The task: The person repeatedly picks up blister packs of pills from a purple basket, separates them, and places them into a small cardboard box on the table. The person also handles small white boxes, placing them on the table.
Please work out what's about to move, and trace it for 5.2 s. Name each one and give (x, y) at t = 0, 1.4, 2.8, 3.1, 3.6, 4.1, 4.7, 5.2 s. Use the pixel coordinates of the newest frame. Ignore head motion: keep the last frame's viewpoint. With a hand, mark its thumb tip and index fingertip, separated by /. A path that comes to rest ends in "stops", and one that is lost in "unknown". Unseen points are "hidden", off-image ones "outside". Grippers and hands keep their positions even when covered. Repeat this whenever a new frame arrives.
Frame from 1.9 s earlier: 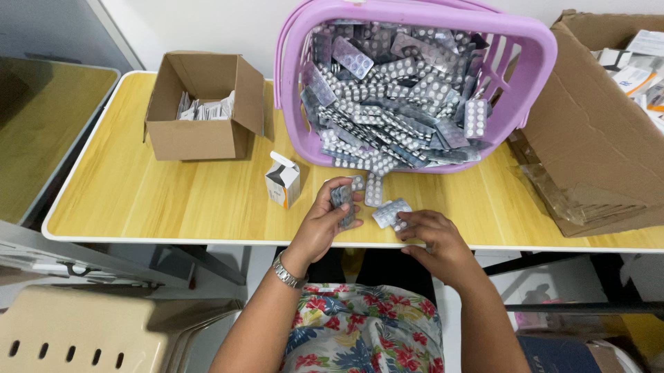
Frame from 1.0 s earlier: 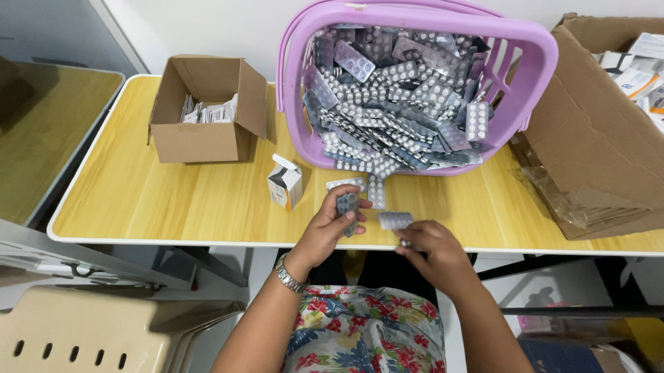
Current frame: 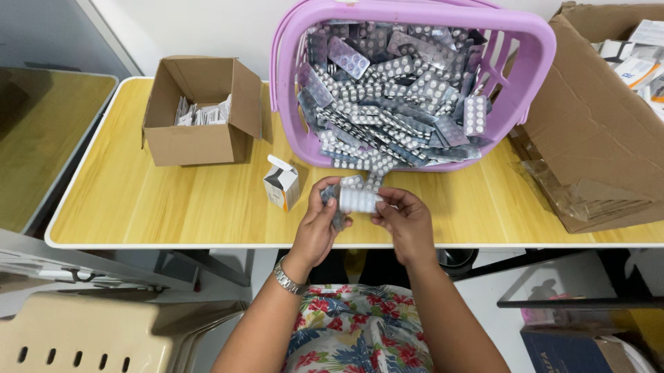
stack of blister packs: (332, 204) hidden (351, 165) (352, 167) stops
silver blister pack: hidden (397, 187) (375, 167) (365, 171) hidden hidden hidden hidden
silver blister pack: hidden hidden (354, 213) (354, 213) (354, 213) (354, 243) (371, 177) (364, 172)
left hand: (332, 200)/(336, 181) (361, 193)/(366, 184) (347, 160)/(349, 149) (350, 163)/(352, 149) (350, 166)/(351, 155) stops
right hand: (381, 205)/(381, 192) (398, 191)/(402, 175) (382, 171)/(386, 167) (372, 174)/(377, 170) (368, 181)/(380, 167) (366, 250)/(364, 244) (379, 177)/(380, 167) (376, 169)/(377, 164)

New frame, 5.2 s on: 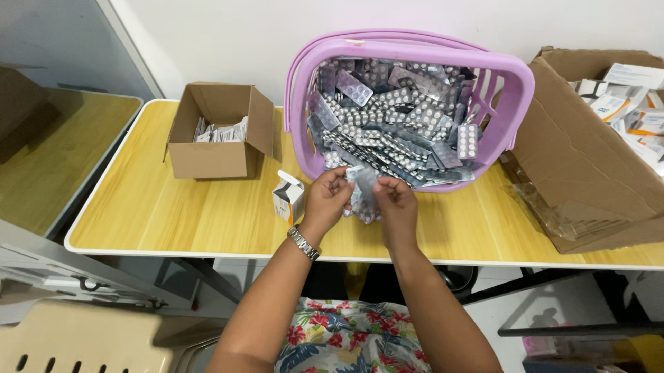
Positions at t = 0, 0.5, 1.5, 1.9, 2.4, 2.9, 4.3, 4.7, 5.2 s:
silver blister pack: hidden hidden (380, 200) (383, 191) (374, 185) (375, 190) hidden hidden hidden
left hand: (354, 184)/(354, 172) (358, 192)/(362, 178) (347, 183)/(351, 164) (341, 183)/(339, 160) (344, 182)/(341, 159) (344, 181)/(341, 157) (352, 188)/(352, 162) (350, 187)/(351, 162) (352, 184)/(346, 158)
right hand: (377, 186)/(378, 181) (367, 186)/(377, 172) (383, 219)/(376, 201) (401, 193)/(393, 187) (384, 194)/(390, 174) (384, 192)/(387, 180) (403, 177)/(400, 172) (392, 187)/(403, 166) (356, 190)/(360, 193)

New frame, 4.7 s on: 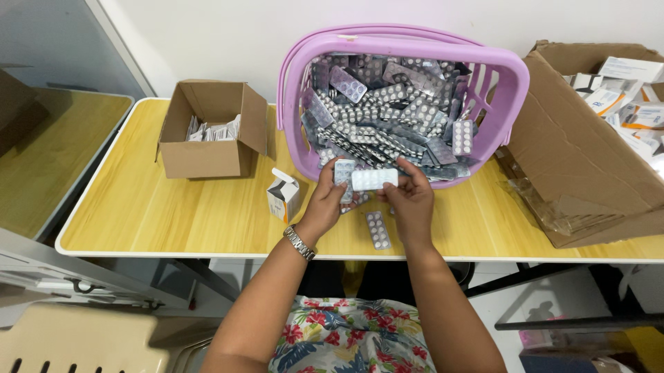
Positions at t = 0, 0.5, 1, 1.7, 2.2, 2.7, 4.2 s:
stack of blister packs: (343, 179) (339, 176) (337, 177) (342, 177) (348, 180) (342, 182) (331, 175)
silver blister pack: (378, 230) (375, 229) (373, 228) (353, 181) (352, 181) hidden hidden
silver blister pack: (354, 201) (354, 201) (354, 201) (354, 201) (354, 201) (354, 201) (367, 208)
left hand: (344, 185)/(344, 159) (346, 182)/(340, 155) (340, 182)/(335, 156) (340, 183)/(342, 160) (342, 183)/(345, 158) (340, 181)/(345, 156) (336, 186)/(329, 152)
right hand: (386, 184)/(396, 163) (350, 187)/(355, 190) (370, 242)/(391, 215) (339, 196)/(353, 180) (355, 193)/(357, 184) (375, 181)/(383, 176) (358, 230)/(355, 214)

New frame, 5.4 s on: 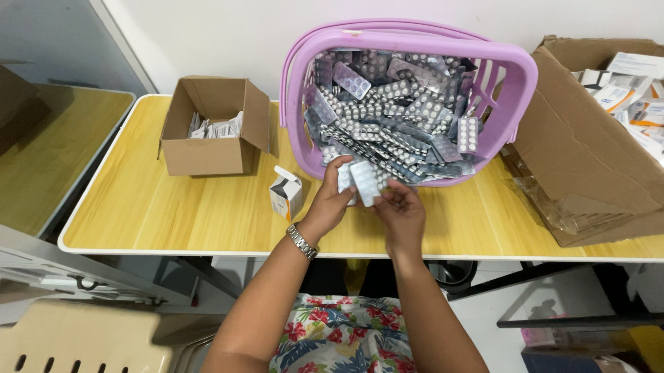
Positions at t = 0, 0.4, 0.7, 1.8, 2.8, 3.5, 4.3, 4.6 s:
silver blister pack: (365, 182) (350, 179) hidden hidden hidden hidden hidden hidden
silver blister pack: (408, 200) (408, 200) (404, 200) (350, 181) hidden hidden hidden hidden
silver blister pack: hidden hidden hidden hidden (378, 190) (361, 180) hidden hidden
left hand: (356, 188)/(352, 157) (351, 185)/(343, 156) (346, 183)/(343, 153) (337, 171)/(348, 158) (346, 186)/(350, 161) (340, 179)/(339, 157) (351, 182)/(339, 163) (352, 183)/(342, 165)
right hand: (378, 199)/(388, 183) (359, 195)/(366, 187) (397, 219)/(403, 201) (349, 200)/(349, 196) (395, 177)/(394, 171) (380, 183)/(385, 167) (386, 181)/(396, 171) (395, 172)/(398, 171)

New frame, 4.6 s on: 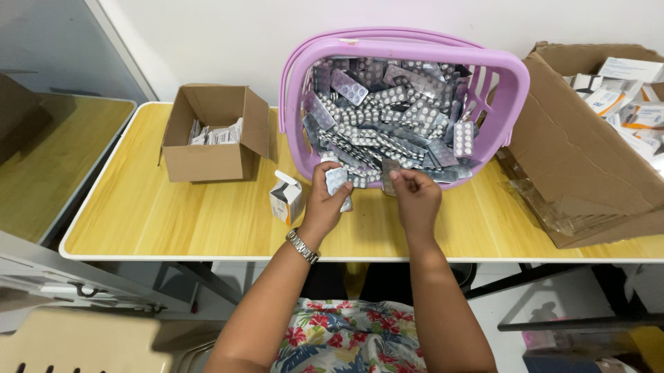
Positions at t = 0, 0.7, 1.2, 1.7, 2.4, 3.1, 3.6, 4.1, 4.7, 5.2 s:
small white medicine box: (286, 200) (286, 200) (286, 200) (286, 200) (286, 200) (287, 200) (286, 197) (294, 204) (301, 206) (305, 206)
stack of blister packs: (338, 186) (339, 188) (342, 194) (355, 192) (346, 206) (343, 214) (345, 214) (346, 213) (344, 215) (340, 202)
silver blister pack: (390, 176) (359, 187) hidden hidden hidden hidden hidden hidden hidden hidden
left hand: (350, 186)/(340, 168) (342, 178)/(345, 169) (332, 174)/(342, 170) (357, 197)/(356, 181) (342, 218)/(342, 197) (307, 213)/(284, 192) (302, 200)/(279, 203) (294, 203)/(290, 182) (291, 198)/(298, 186) (315, 215)/(300, 183)
right hand: (392, 174)/(395, 174) (369, 181)/(366, 185) (348, 209)/(344, 197) (349, 212)/(362, 178) (346, 226)/(348, 195) (339, 230)/(339, 202) (341, 230)/(339, 201) (341, 230)/(340, 200) (339, 231)/(339, 202) (337, 226)/(343, 183)

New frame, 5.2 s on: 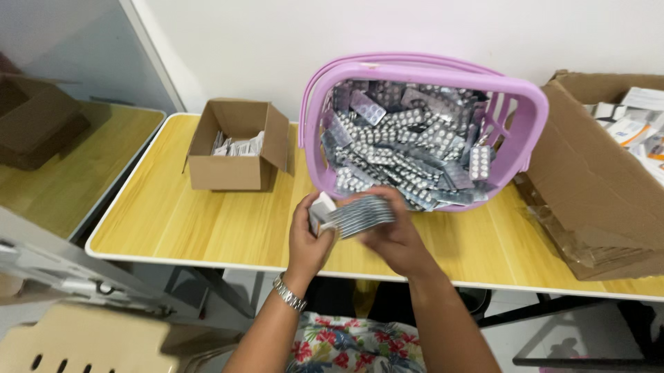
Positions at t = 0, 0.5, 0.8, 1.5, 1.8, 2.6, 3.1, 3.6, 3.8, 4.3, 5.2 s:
stack of blister packs: (359, 216) (331, 193) (330, 197) (329, 196) (327, 205) (323, 208) (326, 212) (331, 222) (334, 221) (333, 214) (330, 212)
left hand: (332, 226)/(319, 194) (330, 223)/(311, 187) (335, 219)/(314, 186) (333, 223)/(316, 186) (335, 223)/(313, 186) (337, 222)/(299, 187) (342, 223)/(298, 186) (348, 231)/(317, 196) (319, 249)/(312, 197) (241, 151)/(232, 143) (237, 113)/(226, 110)
right hand: (354, 239)/(362, 197) (331, 215)/(321, 177) (332, 219)/(322, 182) (331, 217)/(317, 179) (330, 227)/(325, 173) (339, 218)/(331, 210) (357, 215)/(336, 207) (327, 239)/(331, 210) (324, 234)/(332, 211) (322, 228)/(332, 206) (321, 228)/(328, 205)

